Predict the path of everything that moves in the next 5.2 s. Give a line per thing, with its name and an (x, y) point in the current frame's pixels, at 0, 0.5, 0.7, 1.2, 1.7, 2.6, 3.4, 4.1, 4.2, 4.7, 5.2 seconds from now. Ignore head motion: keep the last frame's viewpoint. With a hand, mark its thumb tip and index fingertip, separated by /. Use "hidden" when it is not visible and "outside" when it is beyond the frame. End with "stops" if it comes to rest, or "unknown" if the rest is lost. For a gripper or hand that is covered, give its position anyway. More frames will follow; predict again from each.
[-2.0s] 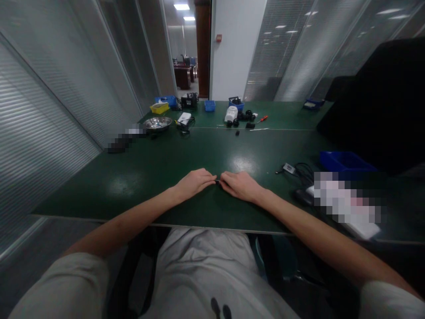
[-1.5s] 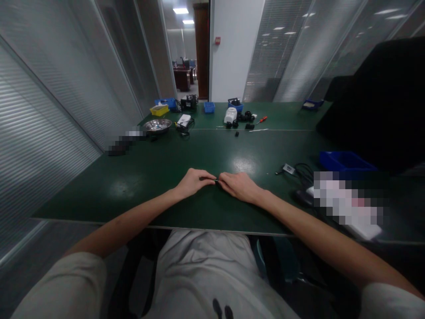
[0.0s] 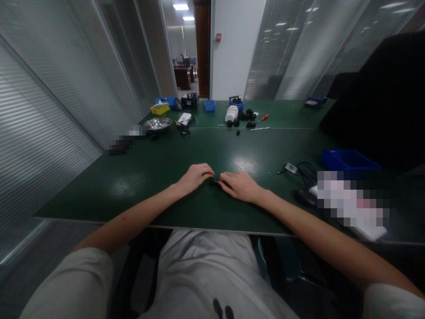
small black plastic housing: (215, 183) (214, 183) (211, 178) (213, 175) (124, 164) hidden hidden hidden hidden hidden hidden
left hand: (213, 176)/(215, 178) (215, 185)/(217, 181) (213, 182)/(212, 178) (216, 178)/(216, 175) (122, 166)/(124, 163) (92, 168)/(90, 167) (90, 168)/(88, 169) (94, 168)/(91, 170) (95, 168)/(90, 170) (98, 168)/(89, 171) (100, 168)/(89, 172)

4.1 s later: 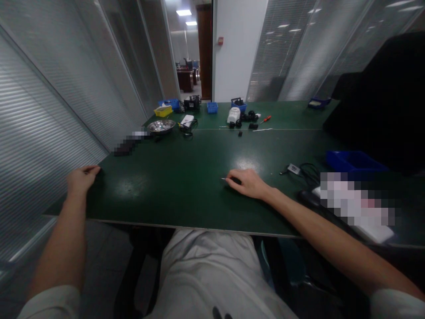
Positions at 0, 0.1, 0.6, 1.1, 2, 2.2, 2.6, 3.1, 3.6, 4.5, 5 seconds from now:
small black plastic housing: hidden hidden hidden hidden hidden hidden (107, 169) (206, 181) (216, 182) (218, 184) (220, 183)
left hand: (101, 168)/(98, 170) (102, 168)/(97, 170) (104, 168)/(96, 171) (106, 168)/(95, 173) (99, 170)/(94, 173) (99, 170)/(95, 171) (108, 169)/(106, 167) (209, 181)/(207, 180) (216, 179)/(218, 182) (216, 185)/(220, 183) (215, 185)/(221, 182)

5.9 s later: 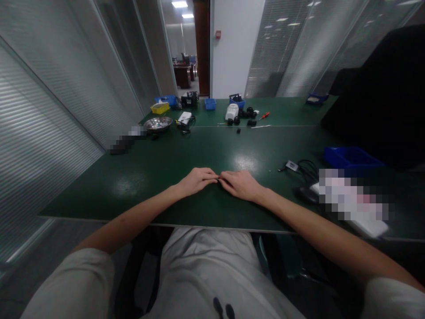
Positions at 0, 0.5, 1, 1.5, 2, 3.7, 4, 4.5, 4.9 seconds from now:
small black plastic housing: (218, 180) (216, 180) (216, 181) (210, 176) (175, 160) hidden hidden hidden hidden
small black plastic housing: hidden hidden hidden hidden hidden hidden hidden (99, 168) (169, 166)
left hand: (217, 182)/(222, 181) (211, 171)/(213, 171) (206, 171)/(214, 169) (209, 177)/(213, 177) (173, 164)/(177, 160) (96, 166)/(96, 170) (96, 166)/(92, 168) (99, 168)/(96, 168) (169, 167)/(168, 167)
right hand: (221, 182)/(223, 182) (221, 182)/(223, 182) (222, 182)/(224, 183) (227, 175)/(227, 176) (229, 173)/(229, 175) (228, 173)/(228, 176) (228, 174)/(229, 176) (228, 175)/(228, 177) (225, 177)/(226, 178)

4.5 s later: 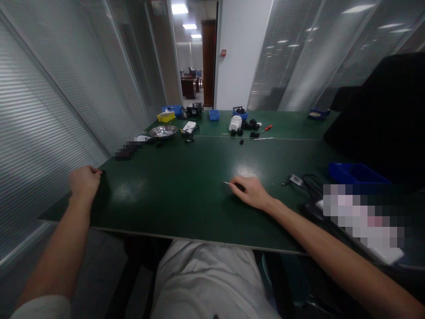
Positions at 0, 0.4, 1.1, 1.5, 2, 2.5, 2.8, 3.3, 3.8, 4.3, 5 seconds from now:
small black screwdriver with metal tip: (238, 186) (235, 187) (234, 191) (234, 192) (234, 193) (232, 193) hidden hidden hidden hidden (235, 188)
small black plastic housing: (103, 173) (173, 174) (216, 191) (218, 192) (219, 192) (221, 191) (221, 191) (221, 192) (221, 193) (218, 193) (216, 190)
left hand: (103, 173)/(100, 173) (172, 176)/(171, 176) (218, 195)/(221, 187) (219, 194)/(220, 192) (219, 194)/(220, 192) (217, 194)/(222, 192) (217, 192)/(222, 190) (219, 194)/(222, 192) (218, 193)/(220, 192) (216, 186)/(217, 188) (216, 193)/(220, 190)
right hand: (231, 186)/(231, 188) (229, 188)/(229, 190) (228, 192)/(230, 194) (228, 193)/(230, 195) (227, 194)/(228, 194) (226, 194)/(227, 195) (226, 193)/(226, 193) (224, 194)/(226, 194) (224, 194)/(225, 194) (223, 194)/(225, 194) (228, 188)/(230, 190)

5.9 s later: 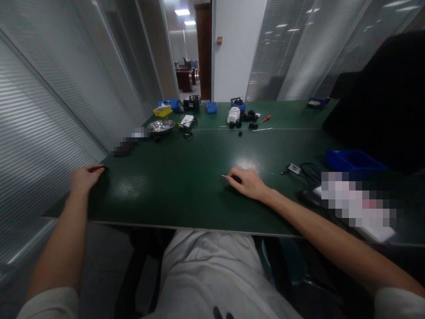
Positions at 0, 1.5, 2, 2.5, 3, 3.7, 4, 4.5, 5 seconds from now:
small black plastic housing: hidden hidden hidden hidden hidden (120, 167) (182, 170) (221, 181) (222, 182)
left hand: (105, 170)/(103, 169) (103, 170)/(101, 166) (104, 169)/(102, 168) (105, 169)/(105, 168) (108, 168)/(105, 168) (120, 167)/(117, 166) (184, 171)/(184, 169) (220, 181)/(222, 181) (219, 186)/(221, 182)

